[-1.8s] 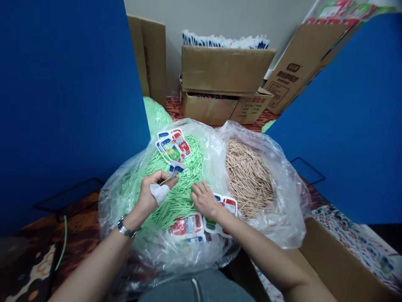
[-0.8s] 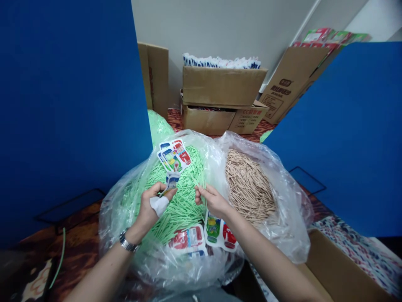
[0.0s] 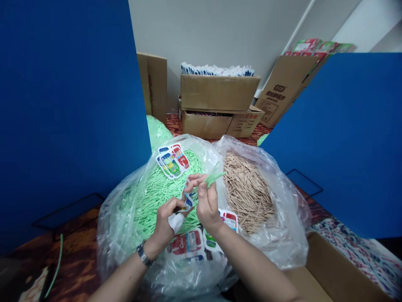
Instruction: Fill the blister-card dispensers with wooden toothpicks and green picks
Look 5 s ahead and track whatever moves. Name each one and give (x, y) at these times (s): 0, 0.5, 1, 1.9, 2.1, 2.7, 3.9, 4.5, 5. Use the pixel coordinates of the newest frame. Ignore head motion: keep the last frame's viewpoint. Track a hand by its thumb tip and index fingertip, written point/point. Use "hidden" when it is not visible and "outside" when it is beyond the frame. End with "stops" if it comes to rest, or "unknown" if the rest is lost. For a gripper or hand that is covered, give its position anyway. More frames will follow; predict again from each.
soda-print plastic pouch: (188, 200) (186, 197) (191, 193) (189, 199) (189, 194) (193, 196) (175, 169) stops
soda-print plastic pouch: (222, 231) (222, 231) (222, 231) (222, 231) (222, 231) (222, 231) (225, 222) (214, 229) (208, 225)
left hand: (189, 208)/(184, 213) (187, 206)/(184, 209) (186, 210)/(186, 208) (176, 202)/(177, 204) (180, 202)/(176, 196) (191, 199)/(188, 198) (207, 215)/(201, 191) (223, 233)/(220, 231) (221, 231)/(214, 230)
right hand: (203, 183)/(192, 185) (190, 196)/(181, 183) (202, 172)/(192, 169) (204, 185)/(202, 186) (203, 186)/(201, 187) (207, 189)/(204, 189) (235, 205)/(234, 207) (224, 216)/(222, 214) (238, 203)/(233, 196)

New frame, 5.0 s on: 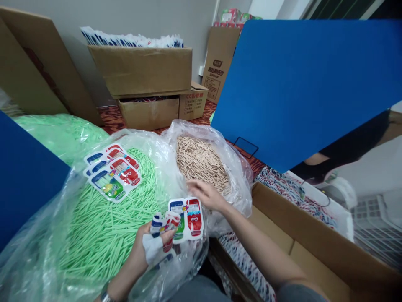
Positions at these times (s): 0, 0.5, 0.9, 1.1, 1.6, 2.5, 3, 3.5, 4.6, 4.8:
soda-print plastic pouch: (165, 228) (166, 230) (168, 231) (166, 231) (167, 231) (169, 231) (167, 232) (167, 233) (148, 228) (142, 227)
bunch of wooden toothpicks: hidden hidden hidden hidden hidden hidden hidden hidden (160, 202) (149, 214)
left hand: (176, 231)/(171, 231) (176, 233)/(172, 235) (177, 234)/(176, 234) (175, 234)/(173, 235) (175, 235)/(174, 234) (177, 236)/(176, 234) (176, 237)/(176, 234) (174, 238)/(174, 238) (156, 226)/(149, 238) (152, 227)/(148, 234)
right hand: (190, 192)/(186, 186) (204, 182)/(204, 183) (199, 184)/(201, 181) (200, 181)/(199, 181) (202, 178)/(201, 178) (196, 178)/(199, 179) (199, 179)/(200, 179) unknown

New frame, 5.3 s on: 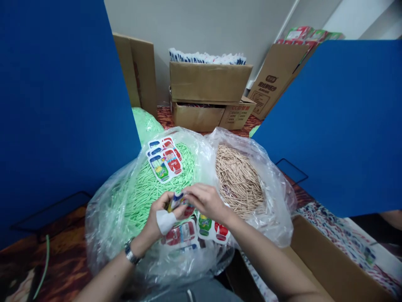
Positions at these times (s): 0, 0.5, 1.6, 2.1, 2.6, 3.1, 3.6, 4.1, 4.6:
soda-print plastic pouch: (180, 202) (164, 189) (163, 183) (158, 181) (171, 190) (174, 197) (177, 195) (177, 194) (180, 195)
bunch of green picks: hidden hidden hidden (188, 188) (205, 165) (192, 171) (188, 181) (184, 183) hidden
right hand: (186, 197)/(180, 192) (163, 188)/(166, 186) (185, 206)/(184, 200) (186, 192)/(183, 192) (201, 164)/(197, 165) (186, 176)/(180, 177) (184, 184)/(180, 173) (188, 184)/(179, 171) (197, 178)/(188, 172)

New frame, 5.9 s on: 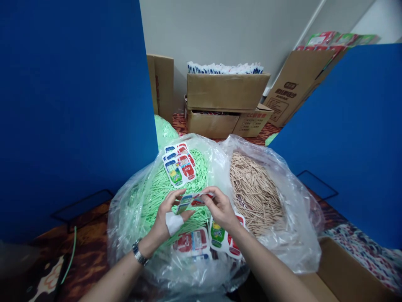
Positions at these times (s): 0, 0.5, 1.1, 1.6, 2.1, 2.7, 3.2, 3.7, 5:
soda-print plastic pouch: (194, 200) (194, 197) (182, 171) stops
soda-print plastic pouch: (227, 235) (227, 235) (226, 229) (230, 225) (232, 225) (227, 225) (226, 227) (222, 223) (215, 220)
left hand: (191, 210)/(186, 193) (191, 199)/(193, 197) (173, 164)/(167, 157) (201, 190)/(200, 181) (222, 229)/(221, 216) (226, 226)/(206, 198) (220, 212)/(223, 212) (229, 231)/(223, 233) (228, 226)/(224, 228)
right hand: (203, 197)/(201, 195) (213, 197)/(211, 187) (233, 221)/(235, 214) (239, 206)/(237, 208) (236, 212)/(237, 210) (242, 215)/(237, 215) (239, 218)/(229, 222) (235, 217)/(231, 221) (256, 201)/(255, 198)

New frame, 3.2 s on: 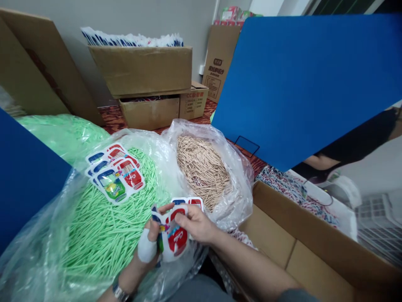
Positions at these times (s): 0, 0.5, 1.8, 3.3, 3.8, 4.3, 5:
soda-print plastic pouch: (170, 231) (169, 225) (162, 225) (171, 211) (161, 212) (144, 216) (98, 214)
bunch of wooden toothpicks: hidden hidden hidden (198, 168) (166, 198) hidden hidden
left hand: (160, 219)/(171, 211) (177, 229)/(173, 233) (173, 227)/(173, 227) (179, 213)/(177, 215) (168, 217)/(163, 222) (148, 214)/(148, 210) (97, 226)/(87, 237)
right hand: (177, 217)/(172, 224) (178, 215)/(177, 218) (206, 180)/(206, 177) (200, 165)/(195, 167) (169, 197)/(165, 179) (152, 204)/(145, 198) (109, 216)/(98, 205)

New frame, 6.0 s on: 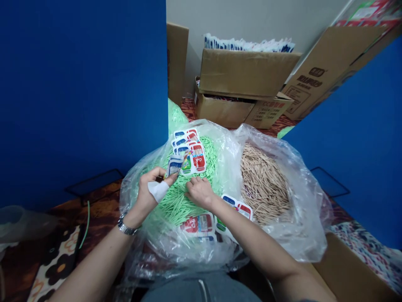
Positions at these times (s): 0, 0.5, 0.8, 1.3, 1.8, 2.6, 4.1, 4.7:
soda-print plastic pouch: (177, 164) (178, 164) (175, 161) (182, 162) (182, 164) (177, 163) (195, 180) (199, 177)
bunch of green picks: hidden hidden (188, 183) (188, 179) (189, 180) (197, 174) (204, 171) hidden
left hand: (177, 175)/(165, 183) (177, 175)/(167, 182) (173, 171)/(164, 178) (180, 166)/(178, 171) (182, 169)/(177, 175) (177, 173)/(172, 180) (193, 190)/(188, 192) (189, 186)/(187, 182)
right hand: (186, 194)/(189, 188) (186, 190)/(187, 189) (190, 186)/(189, 185) (188, 184)/(188, 189) (189, 185)/(186, 188) (193, 174)/(191, 178) (212, 172)/(211, 149) (213, 166)/(211, 167)

